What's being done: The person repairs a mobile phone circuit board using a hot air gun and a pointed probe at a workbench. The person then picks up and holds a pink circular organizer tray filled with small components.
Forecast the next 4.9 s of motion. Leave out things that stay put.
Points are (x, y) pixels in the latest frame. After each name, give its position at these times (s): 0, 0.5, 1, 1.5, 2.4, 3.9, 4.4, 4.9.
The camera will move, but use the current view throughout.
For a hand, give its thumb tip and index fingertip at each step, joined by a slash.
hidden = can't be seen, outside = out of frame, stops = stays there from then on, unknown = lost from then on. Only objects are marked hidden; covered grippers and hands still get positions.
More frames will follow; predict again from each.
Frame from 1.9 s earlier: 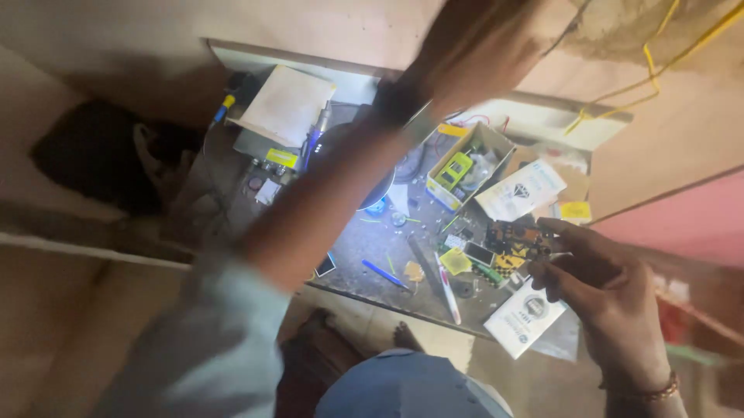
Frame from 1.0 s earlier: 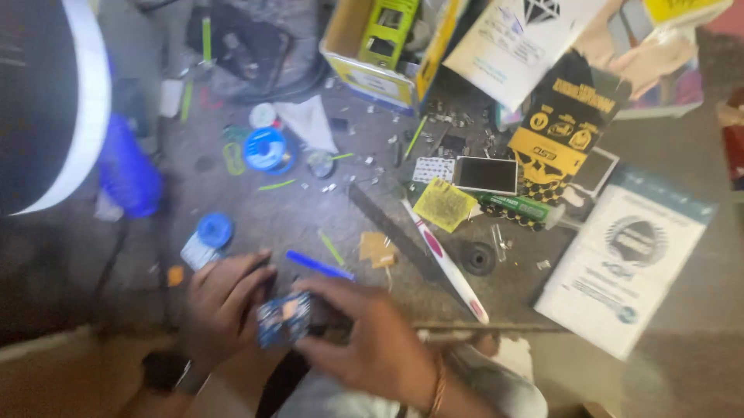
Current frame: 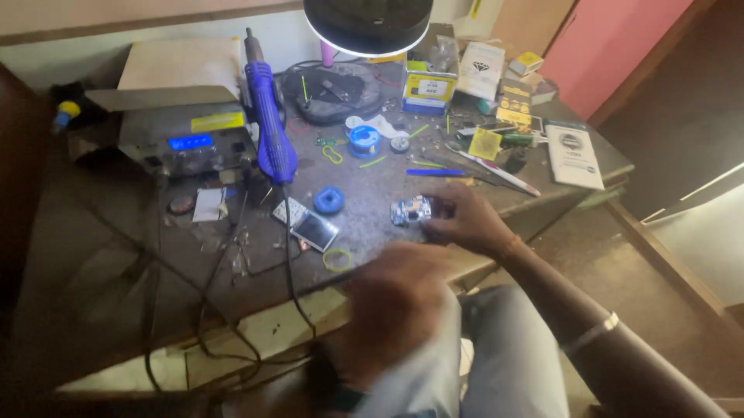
small blue phone circuit board: (410, 211) (379, 220) (379, 220) (379, 220) (361, 225) stops
thin green stick: (417, 131) (417, 131) (417, 131) (417, 131) (417, 131) (394, 173) (391, 175) (407, 185)
left hand: (439, 295)/(450, 271) (553, 366)/(583, 349) (305, 186)/(326, 197) (273, 145)/(287, 157) (342, 178)/(346, 175) (372, 181)/(381, 162) (376, 182)/(384, 169) (367, 185)/(376, 158)
right hand: (427, 223)/(424, 198) (431, 223)/(433, 198) (486, 244)/(480, 235) (431, 205)/(430, 202) (378, 229)/(375, 203) (396, 173)/(396, 169) (392, 174)/(396, 173) (412, 186)/(418, 190)

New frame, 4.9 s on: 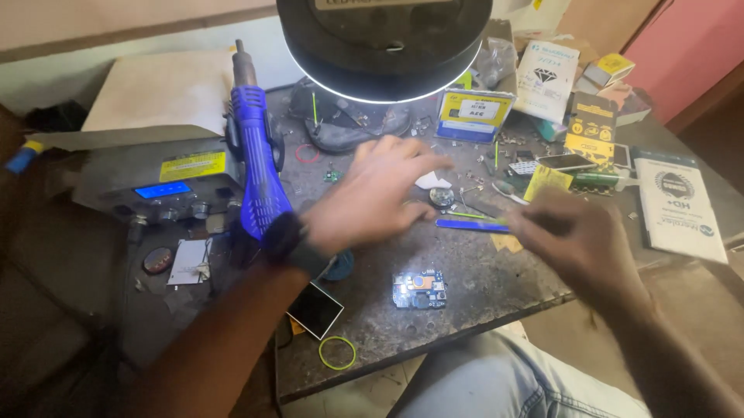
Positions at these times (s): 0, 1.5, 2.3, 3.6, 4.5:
small blue phone circuit board: (420, 290) (420, 265) (418, 264) (424, 252) (424, 255)
thin green stick: (494, 219) (446, 248) (441, 248) (463, 189) (463, 189)
left hand: (428, 224)/(449, 175) (410, 242)/(420, 234) (408, 242)/(418, 232) (416, 248)/(421, 221) (423, 262)/(429, 220)
right hand: (514, 228)/(518, 232) (466, 258)/(462, 242) (457, 256)/(453, 243) (445, 239)/(446, 227) (441, 247)/(446, 245)

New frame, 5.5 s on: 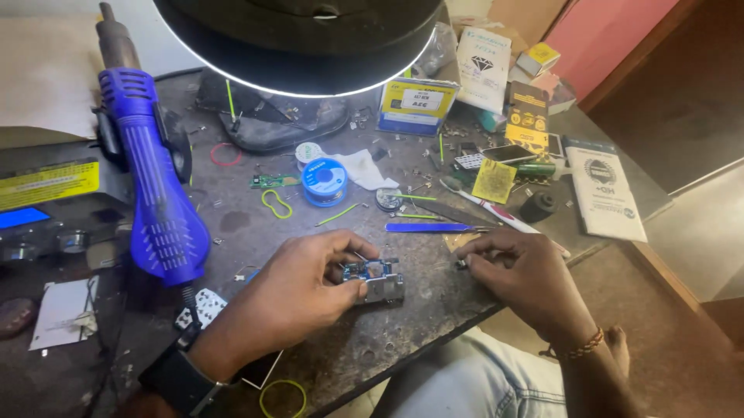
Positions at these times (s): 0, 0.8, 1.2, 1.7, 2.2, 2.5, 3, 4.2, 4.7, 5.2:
small blue phone circuit board: (374, 282) (371, 289) (367, 283) (360, 276) (353, 273) (356, 272) (359, 275) (352, 268) (351, 277) (350, 275)
thin green stick: (417, 197) (417, 197) (417, 197) (410, 200) (377, 261) (385, 259) (382, 265) (393, 255) (381, 272) (381, 270)
tiny phone component: (462, 264) (421, 286) (397, 299) stops
left hand: (364, 290)/(372, 256) (364, 293)/(373, 266) (361, 288)/(369, 261) (355, 280)/(359, 254) (352, 275)/(353, 254) (354, 276)/(354, 254) (356, 280)/(357, 255) (348, 277)/(353, 241) (347, 272)/(363, 237) (347, 271)/(361, 237)
right hand: (473, 263)/(469, 254) (459, 268)/(451, 252) (454, 227)/(446, 210) (422, 210)/(417, 196) (402, 277)/(395, 264) (407, 273)/(402, 261) (405, 274)/(403, 265) (420, 262)/(413, 252) (408, 265)/(398, 260) (404, 264)/(398, 258)

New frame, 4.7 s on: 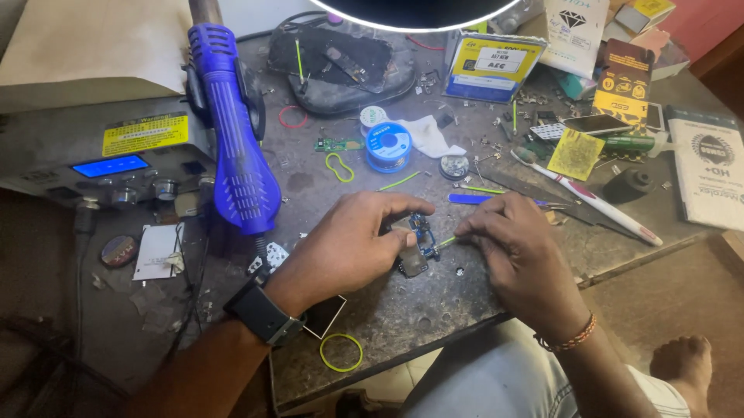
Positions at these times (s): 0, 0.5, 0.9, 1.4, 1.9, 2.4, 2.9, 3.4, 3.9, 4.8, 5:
small blue phone circuit board: (415, 245) (414, 243) (412, 244) (411, 243) (407, 241) (411, 243) (409, 242) (410, 223) (418, 263) (445, 295) (453, 309)
black cylindrical weight: (628, 183) (628, 183) (628, 183) (628, 183) (628, 183) (628, 183) (628, 183) (628, 183) (616, 193) (590, 212) (506, 269)
thin green stick: (445, 243) (445, 241) (444, 242) (442, 243) (447, 244) (446, 247) (447, 248) (480, 192) (474, 167) stops
left hand: (412, 239)/(429, 206) (411, 238)/(427, 206) (409, 240)/(422, 210) (409, 239)/(422, 207) (407, 238)/(418, 205) (405, 240)/(417, 212) (405, 240)/(419, 214) (403, 227)/(410, 202) (396, 287)/(415, 266) (433, 333)/(424, 288) (439, 340)/(434, 296)
right hand: (474, 238)/(464, 232) (470, 236)/(464, 230) (469, 237)/(458, 233) (470, 240)/(458, 236) (477, 245)/(465, 239) (468, 246)/(459, 241) (466, 249)/(459, 242) (509, 207)/(502, 194) (574, 166)/(584, 138) (595, 241)/(594, 198) (518, 289)/(514, 238)

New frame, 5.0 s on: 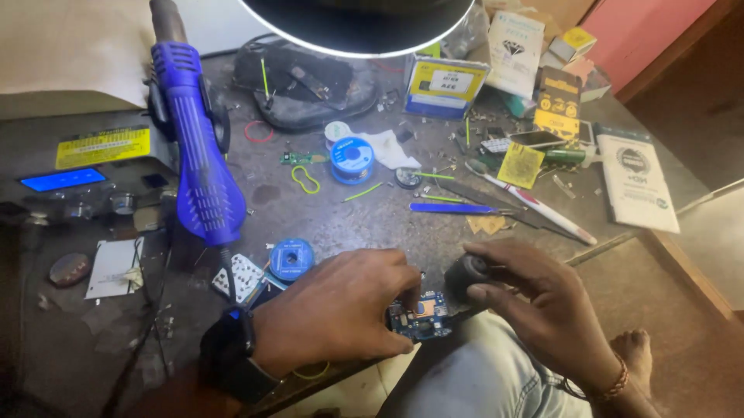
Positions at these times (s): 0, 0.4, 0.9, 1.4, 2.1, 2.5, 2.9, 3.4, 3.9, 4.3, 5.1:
purple hot air gun: (198, 142) (198, 142) (198, 142) (198, 142) (198, 142) (197, 141) (271, 186) outside outside hidden (399, 265)
blue tweezers: (459, 209) (459, 209) (459, 209) (459, 209) (478, 219) (566, 226) (607, 330) (560, 388) outside outside (456, 404)
black cylindrical weight: (467, 276) (457, 289) (459, 297) (455, 288) stops
left hand: (407, 346)/(401, 304) (412, 351)/(406, 312) (416, 361)/(411, 317) (420, 375)/(408, 318) (225, 237)/(166, 211) (258, 206)/(214, 205) (308, 308)/(290, 300) outside outside unknown
right hand: (478, 294)/(474, 247) (466, 311)/(456, 260) (468, 322)/(459, 264) (510, 256)/(510, 215) (503, 229)/(515, 213) (611, 253)/(598, 227) (613, 299)/(582, 283) outside/(533, 408) outside outside outside/(459, 414)

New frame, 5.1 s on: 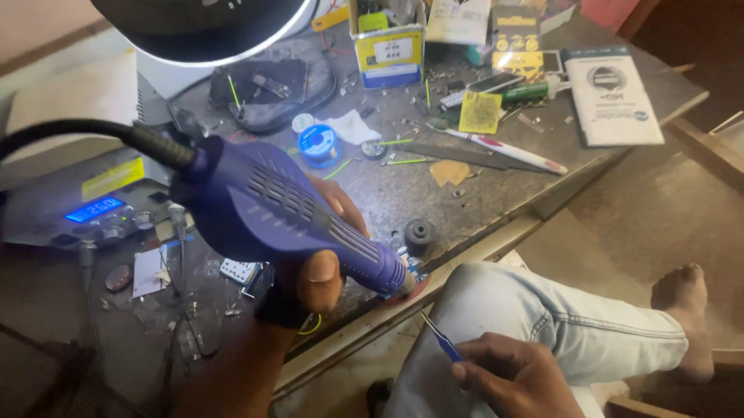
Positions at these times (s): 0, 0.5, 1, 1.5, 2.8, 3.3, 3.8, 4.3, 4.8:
purple hot air gun: (296, 221) (285, 229) (285, 240) (287, 240) (300, 224) (293, 224) (290, 222) (287, 225) (283, 225)
left hand: (341, 255)/(336, 200) (345, 277)/(330, 207) (359, 280)/(338, 212) (361, 277)/(339, 210) (362, 257)/(341, 206) (359, 255)/(338, 207) (359, 253)/(339, 209) (355, 248)/(336, 206) (346, 248)/(329, 206)
right hand: (460, 371)/(458, 356) (462, 348)/(456, 345) (459, 344)/(456, 343) (460, 344)/(455, 343) (461, 338)/(458, 341) (460, 339)/(453, 333) (459, 342)/(449, 342) (464, 344)/(452, 344) (466, 345)/(457, 344)

